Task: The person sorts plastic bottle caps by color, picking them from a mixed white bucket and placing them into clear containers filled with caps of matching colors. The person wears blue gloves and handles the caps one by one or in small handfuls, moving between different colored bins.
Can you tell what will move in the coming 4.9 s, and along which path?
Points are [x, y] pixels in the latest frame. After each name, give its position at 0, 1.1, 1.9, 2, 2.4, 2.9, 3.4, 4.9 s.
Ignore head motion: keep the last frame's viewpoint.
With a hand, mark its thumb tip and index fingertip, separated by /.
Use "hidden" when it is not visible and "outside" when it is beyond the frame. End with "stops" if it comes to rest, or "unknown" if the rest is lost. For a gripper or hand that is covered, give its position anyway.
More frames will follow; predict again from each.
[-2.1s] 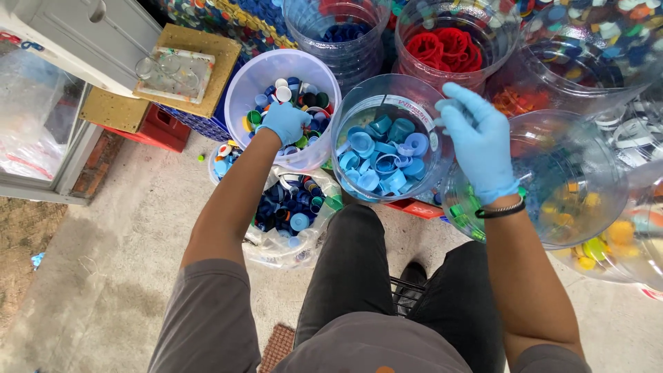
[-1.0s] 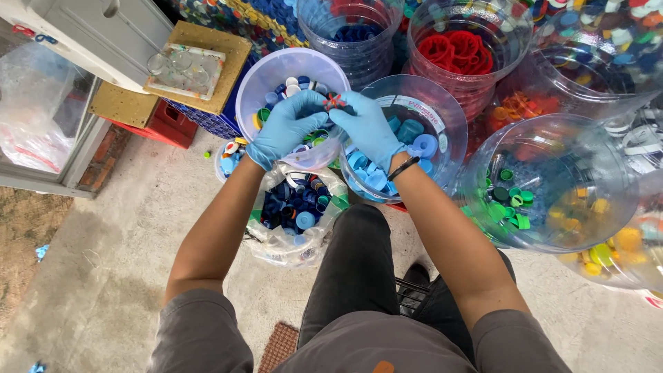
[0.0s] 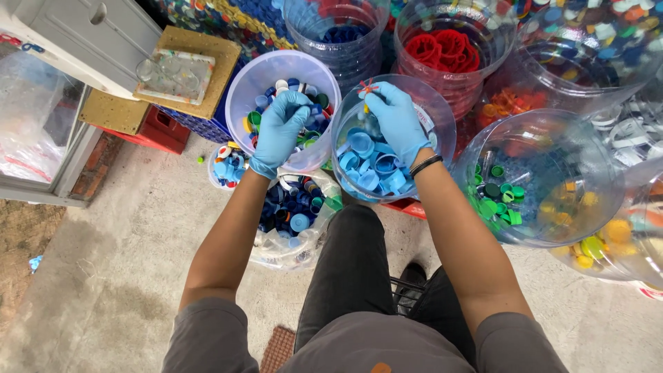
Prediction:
left hand: [308, 106]/[308, 100] outside [313, 129]/[319, 119] [313, 128]/[321, 119] [317, 96]/[313, 96] [297, 67]/[291, 76] [287, 124]/[285, 118] [294, 126]/[296, 124]
right hand: [365, 93]/[362, 89] [399, 143]/[386, 134] [405, 170]/[394, 159] [405, 170]/[394, 159] [408, 169]/[397, 159] [409, 173]/[396, 165] [411, 183]/[398, 173] [399, 173]/[386, 164]

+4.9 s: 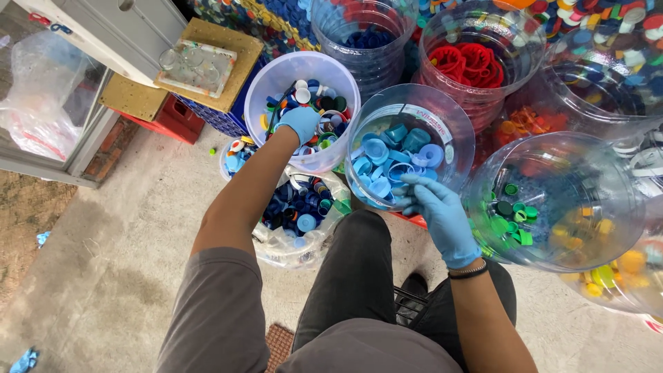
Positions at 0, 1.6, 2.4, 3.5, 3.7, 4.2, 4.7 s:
large pale blue cap: hidden [302, 118] [309, 115] [419, 123] [419, 128] [422, 131] [433, 131]
left hand: [310, 127]/[311, 126] [299, 149]/[299, 139] [300, 109]/[301, 91] [317, 152]/[316, 154] [312, 145]/[312, 144] [305, 123]/[306, 117] [301, 123]/[305, 115]
right hand: [415, 186]/[402, 175] [377, 3]/[375, 5] [304, 125]/[300, 103] [405, 133]/[417, 101] [409, 138]/[418, 106] [411, 138]/[425, 106] [416, 137]/[436, 106]

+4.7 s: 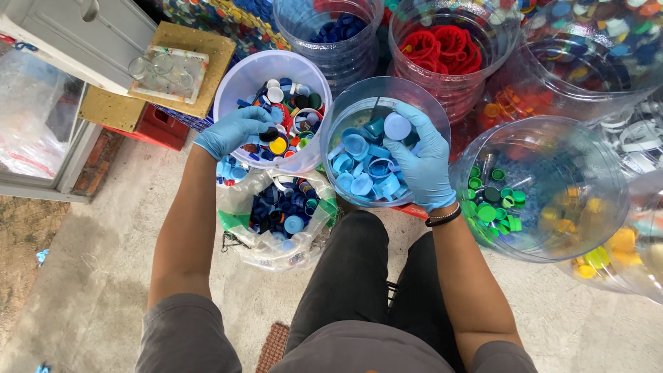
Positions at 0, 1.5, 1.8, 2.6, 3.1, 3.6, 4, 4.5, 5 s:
black bottle cap: [268, 134] [334, 145] [329, 153] [325, 171] [340, 159] [339, 148] [295, 126] hidden hidden
left hand: [270, 125]/[274, 116] [339, 156]/[343, 136] [332, 160]/[332, 128] [334, 180]/[322, 159] [340, 168]/[330, 152] [323, 172]/[319, 159] [288, 210]/[284, 201] [286, 226]/[285, 228] [270, 152]/[267, 144]
right hand: [381, 134]/[397, 101] [332, 147]/[340, 129] [336, 137]/[347, 123] [327, 168]/[326, 151] [341, 157]/[337, 143] [345, 148]/[343, 131] [298, 127]/[291, 112] [291, 105]/[282, 95] [361, 152]/[352, 137]

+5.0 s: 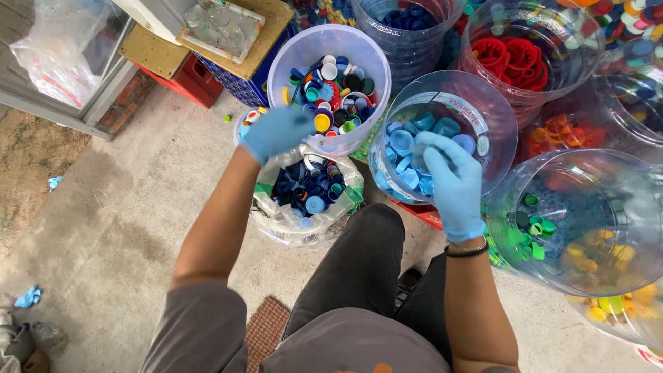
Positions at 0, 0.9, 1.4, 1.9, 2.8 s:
left hand: [318, 131]/[315, 122] [322, 79]/[317, 79] [337, 59]/[331, 67] [361, 0]/[362, 5] [319, 94]/[312, 89]
right hand: [423, 150]/[418, 133] [438, 173]/[432, 157] [448, 174]/[443, 159] [447, 167]/[443, 153] [441, 175]/[439, 157]

